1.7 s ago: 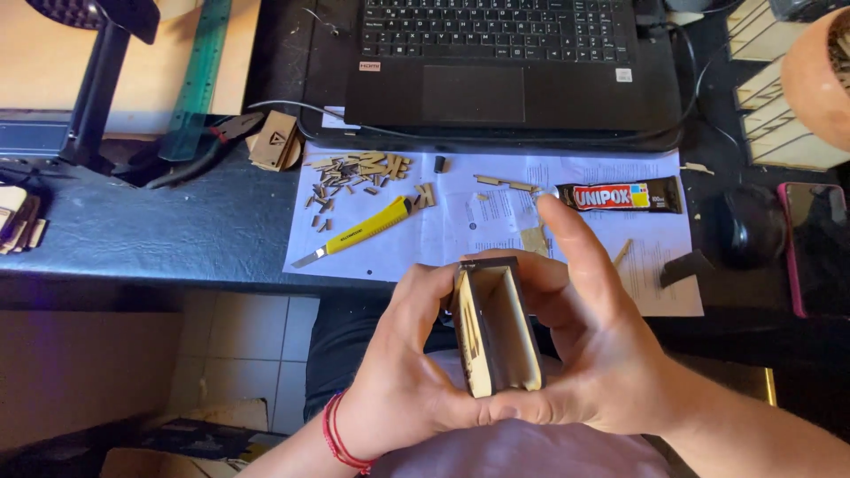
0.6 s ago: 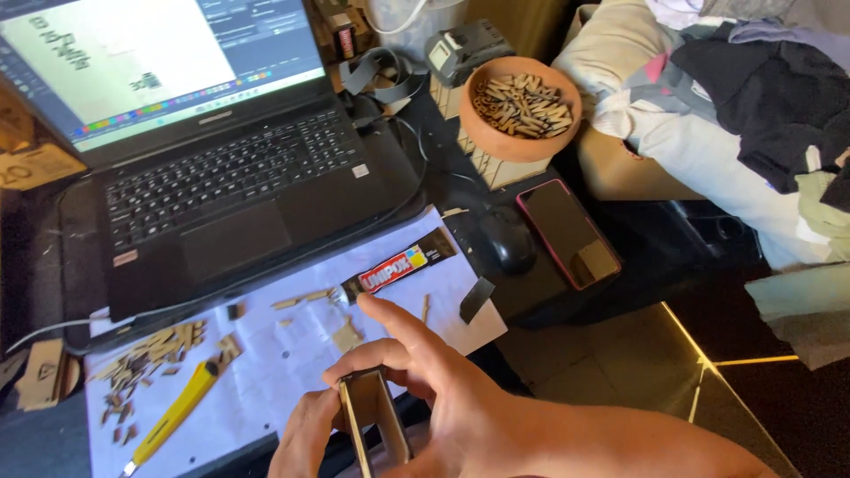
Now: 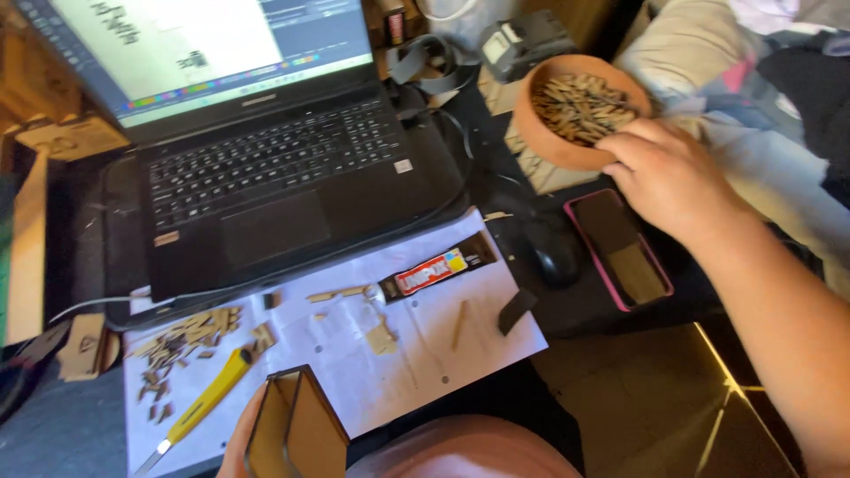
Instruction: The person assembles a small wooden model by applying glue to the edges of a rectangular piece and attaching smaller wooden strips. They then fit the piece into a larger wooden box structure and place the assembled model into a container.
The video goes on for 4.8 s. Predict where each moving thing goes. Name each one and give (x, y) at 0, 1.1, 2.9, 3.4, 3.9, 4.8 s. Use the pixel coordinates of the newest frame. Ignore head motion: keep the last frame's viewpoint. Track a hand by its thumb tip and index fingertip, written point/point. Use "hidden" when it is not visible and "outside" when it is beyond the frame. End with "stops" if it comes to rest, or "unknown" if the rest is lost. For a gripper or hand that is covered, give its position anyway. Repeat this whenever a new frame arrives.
small wooden box with dark edges: (295, 428) (260, 473) hidden hidden (306, 368) (536, 105)
terracotta bowl of wooden cutouts: (582, 112) (460, 255) (461, 270) stops
wooden holder numbered 24: (534, 126) (534, 126) (547, 119) (541, 117) (585, 69) (748, 407)
left hand: (316, 437)/(268, 380) outside/(229, 418) unknown
right hand: (611, 172)/(600, 142) (498, 319)/(474, 317) (586, 96)/(571, 101) (554, 98)/(553, 107) (611, 37)/(610, 43) (811, 407)/(777, 389)

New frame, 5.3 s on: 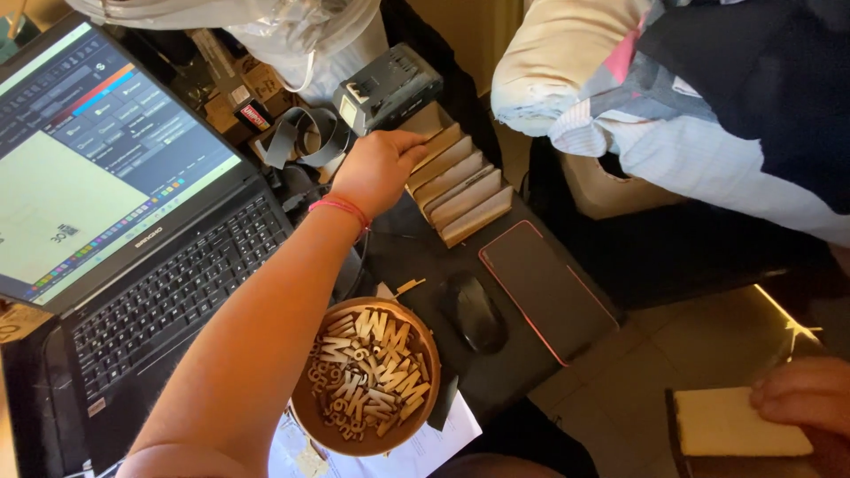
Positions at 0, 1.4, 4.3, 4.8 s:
wooden holder numbered 24: (738, 432) (712, 448) hidden hidden
left hand: (422, 148)/(426, 142) (419, 149)/(415, 157) outside outside
right hand: (796, 443)/(766, 410) (779, 441)/(737, 425) outside unknown

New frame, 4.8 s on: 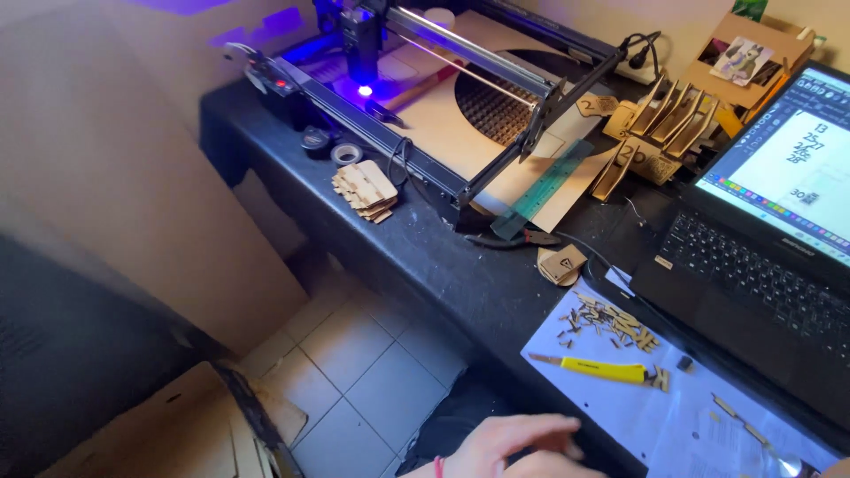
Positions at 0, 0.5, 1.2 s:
left hand: (541, 461)/(574, 425) outside outside/(457, 471)

